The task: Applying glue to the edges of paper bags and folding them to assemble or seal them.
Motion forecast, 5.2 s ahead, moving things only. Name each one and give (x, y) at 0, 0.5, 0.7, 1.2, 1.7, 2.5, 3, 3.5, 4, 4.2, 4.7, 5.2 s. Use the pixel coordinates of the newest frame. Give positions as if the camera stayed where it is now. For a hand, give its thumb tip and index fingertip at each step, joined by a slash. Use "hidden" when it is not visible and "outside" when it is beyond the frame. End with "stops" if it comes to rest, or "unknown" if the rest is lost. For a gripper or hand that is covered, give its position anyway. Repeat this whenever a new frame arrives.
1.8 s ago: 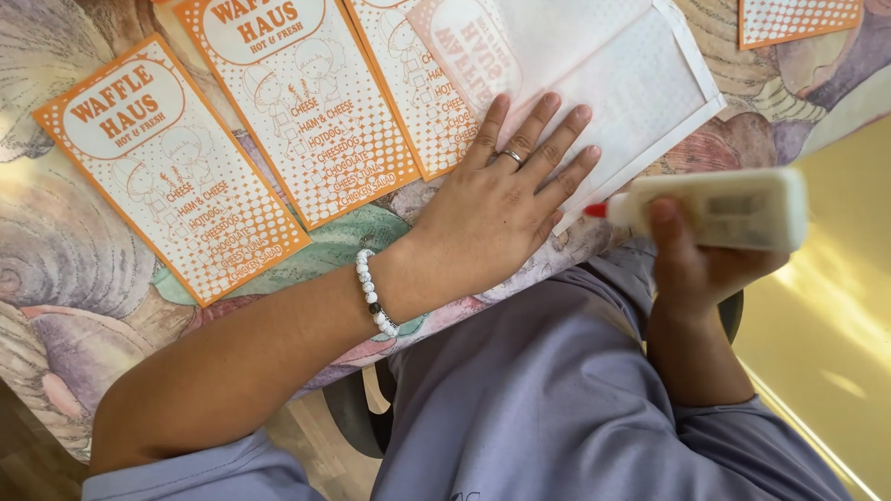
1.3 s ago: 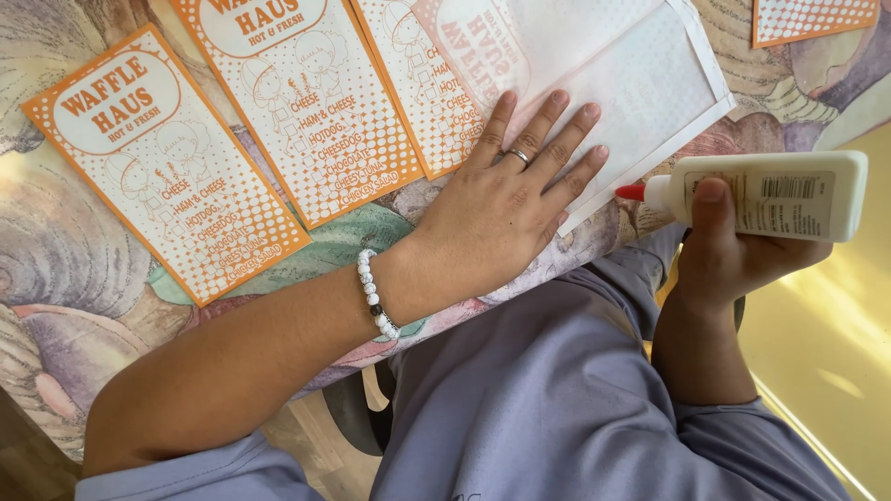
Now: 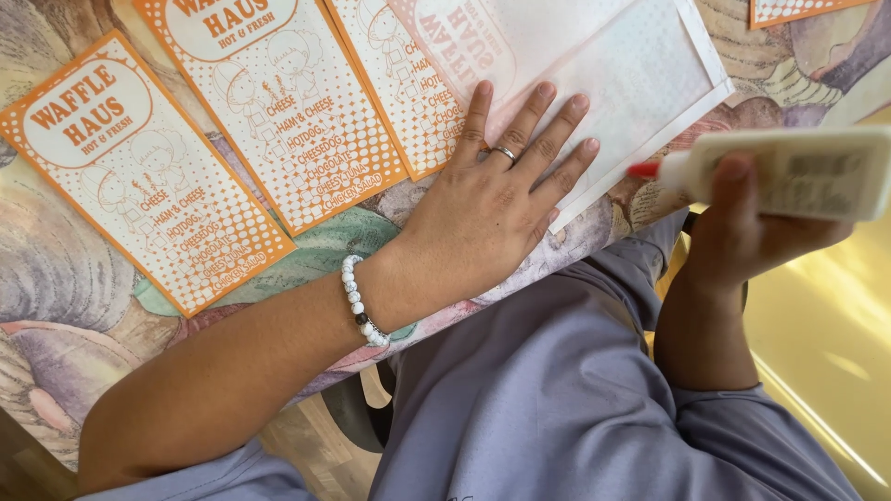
white glue bottle with red tip: (773, 173) (804, 137) (820, 125) (816, 135) (829, 122) (841, 102) outside outside stops
orange and white Waffle Haus paper bag: (568, 70) (569, 72) (564, 70) (565, 69) (563, 72) (562, 72) (610, 106) (618, 110) (625, 135) (642, 193) (634, 184) (633, 178)
left hand: (557, 207)/(598, 142) (557, 205)/(597, 142) (558, 205)/(599, 141) (558, 205)/(599, 141) (560, 207)/(600, 142) (563, 211)/(602, 144) (571, 234)/(609, 198) (564, 245)/(590, 217) (570, 251)/(579, 237) (595, 353)/(591, 316) (583, 226)/(617, 175) (572, 235)/(607, 176)
right hand: (740, 154)/(820, 157) (792, 111)/(824, 129) (819, 102)/(843, 115) (819, 107)/(848, 120) (851, 95)/(886, 105) (876, 66)/(871, 93) unknown

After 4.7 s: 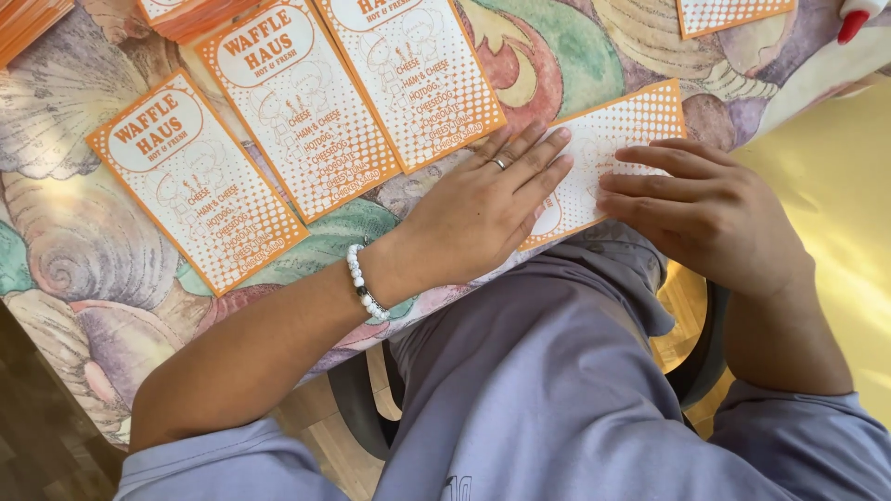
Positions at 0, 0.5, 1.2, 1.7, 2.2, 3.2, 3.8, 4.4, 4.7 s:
orange and white Waffle Haus paper bag: (585, 164) (588, 163) (609, 225) (599, 215) (597, 246) (552, 192) (601, 158) (611, 156) (612, 153)
left hand: (546, 204)/(571, 159) (542, 218)/(566, 163) (595, 213)/(592, 160) (564, 191)/(579, 171) (559, 195)/(568, 186) (488, 119)/(486, 80) (492, 106)/(486, 84) (495, 119)/(492, 103) (495, 117)/(490, 103)
right hand: (615, 212)/(603, 203) (691, 189)/(734, 138) (641, 242)/(814, 93) (654, 196)/(878, 78) (676, 177)/outside (605, 209)/(683, 27) (682, 157)/(782, 48) (731, 122)/(860, 31) (729, 118)/(867, 29)

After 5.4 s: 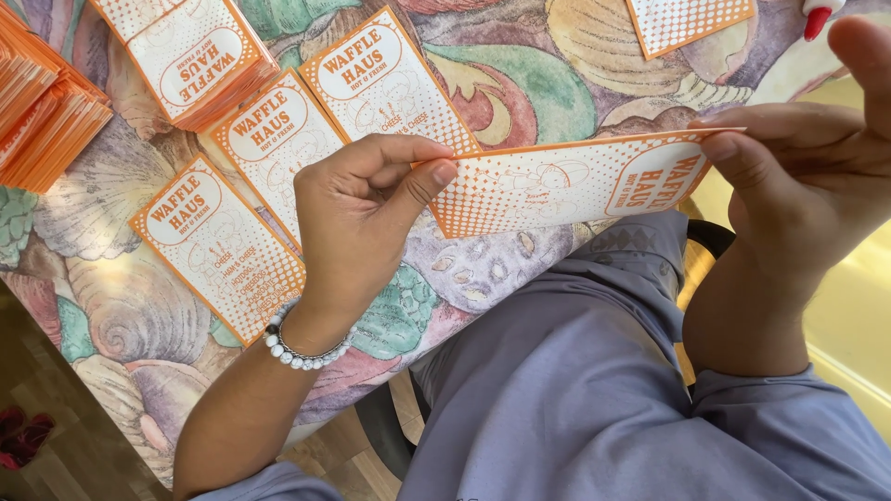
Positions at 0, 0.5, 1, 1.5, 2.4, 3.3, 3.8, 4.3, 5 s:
orange and white Waffle Haus paper bag: (571, 184) (587, 202) (578, 201) (588, 200) (583, 201) outside stops
orange and white Waffle Haus paper bag: (386, 92) (386, 92) (386, 92) (386, 92) (386, 92) (393, 103) (519, 61) (482, 116) (535, 81)
left hand: (451, 165)/(445, 154) (484, 216)/(502, 180) (523, 283)/(529, 211) (511, 277)/(524, 214) (528, 314)/(555, 255) (449, 192)/(459, 170) (543, 159)/(567, 122) (456, 185)/(465, 152) (475, 202)/(494, 145)
right hand: (708, 132)/(842, 27) (646, 104)/(641, 100) (588, 185)/(535, 176) (656, 108)/(616, 112) (672, 204)/(697, 158) (731, 1)/outside (600, 160)/(603, 120) (516, 235)/(492, 189) (665, 118)/(648, 114)

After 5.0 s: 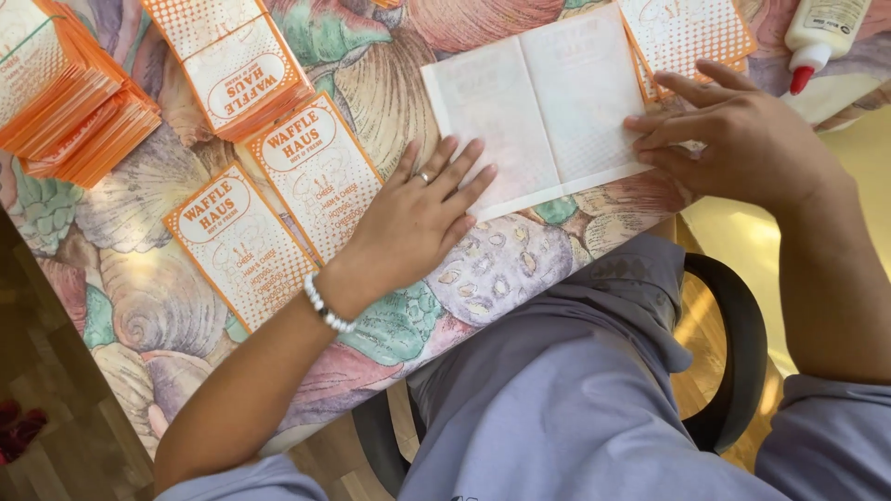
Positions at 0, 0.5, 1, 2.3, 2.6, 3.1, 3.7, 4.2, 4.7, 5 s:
white glue bottle with red tip: (824, 29) (817, 34) (790, 65) (599, 247) (633, 214) (648, 204) (633, 219) (644, 210) (652, 205) (607, 247)
orange and white Waffle Haus paper bag: (536, 114) (529, 151) (522, 148) (509, 154) (512, 156) (511, 156) (512, 154) stops
left hand: (479, 219)/(499, 169) (496, 253)/(507, 228) (497, 249)/(517, 206) (506, 255)/(523, 204) stops
right hand: (656, 154)/(640, 149) (815, 31)/(841, 41) (799, 71)/(838, 26) (576, 245)/(655, 229) (605, 215)/(695, 213) (621, 201)/(682, 203) (620, 212)/(666, 219) (635, 198)/(681, 200) (632, 203)/(671, 213) (597, 244)/(640, 247)

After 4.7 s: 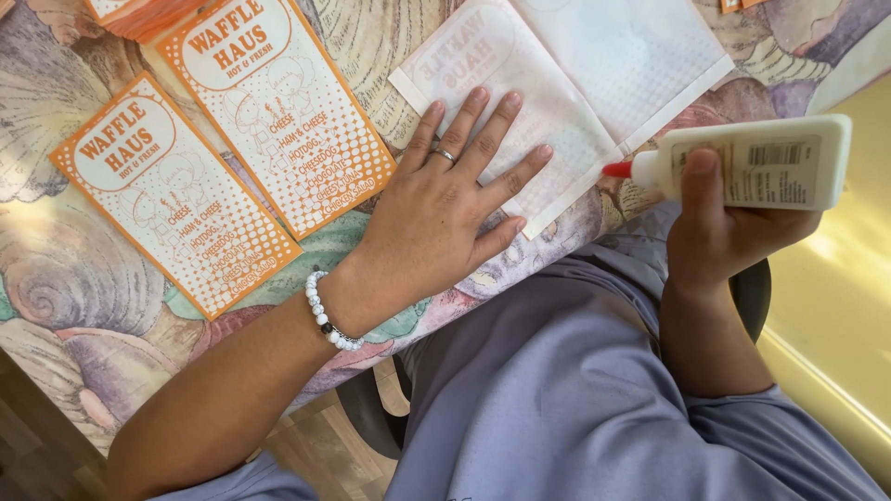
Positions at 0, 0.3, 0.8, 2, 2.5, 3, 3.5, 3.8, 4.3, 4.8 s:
white glue bottle with red tip: (742, 164) (664, 216) (866, 160) (659, 169) (667, 155) (662, 166) (685, 148) (727, 112) (767, 79) (779, 69)
orange and white Waffle Haus paper bag: (562, 78) (564, 78) (533, 89) (522, 51) (513, 47) stops
left hand: (525, 219)/(551, 144) (528, 218)/(553, 145) (502, 161)/(562, 128) (525, 178)/(556, 114) (516, 190)/(550, 119) stops
right hand: (690, 154)/(736, 169) (633, 203)/(686, 209) (839, 150)/outside (594, 162)/(634, 163) (618, 151)/(664, 144) (627, 152)/(669, 164) (652, 142)/(719, 144) (696, 99)/(761, 106) (744, 62)/(782, 98) (768, 60)/(817, 71)

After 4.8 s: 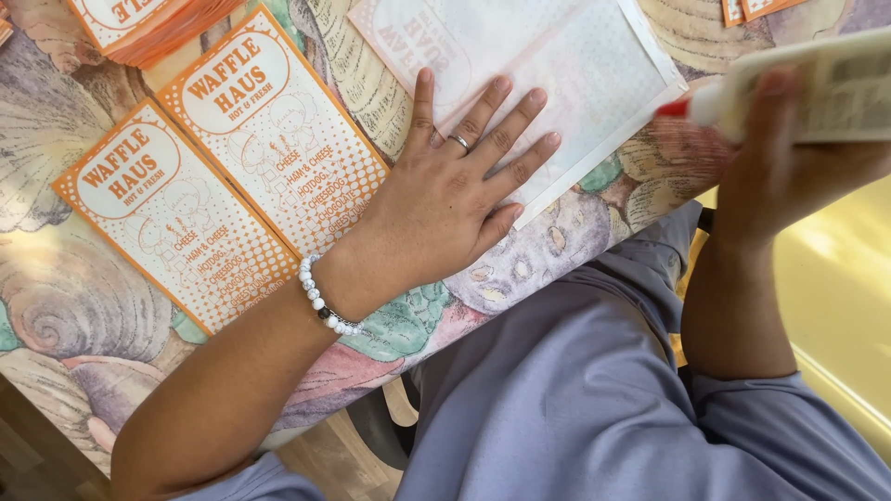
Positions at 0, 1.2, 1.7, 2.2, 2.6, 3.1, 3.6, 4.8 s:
white glue bottle with red tip: (794, 92) outside outside stops
orange and white Waffle Haus paper bag: (518, 67) (523, 54) (524, 58) (530, 59) (570, 112) (572, 129) (580, 126) (812, 156)
left hand: (524, 209)/(563, 137) (523, 211)/(565, 141) (507, 205)/(561, 170) (518, 210)/(569, 180) (522, 225)/(543, 221) (538, 190)/(560, 120) (532, 185)/(548, 117) (738, 311)/(751, 119)
right hand: (777, 77)/(825, 87) outside outside unknown

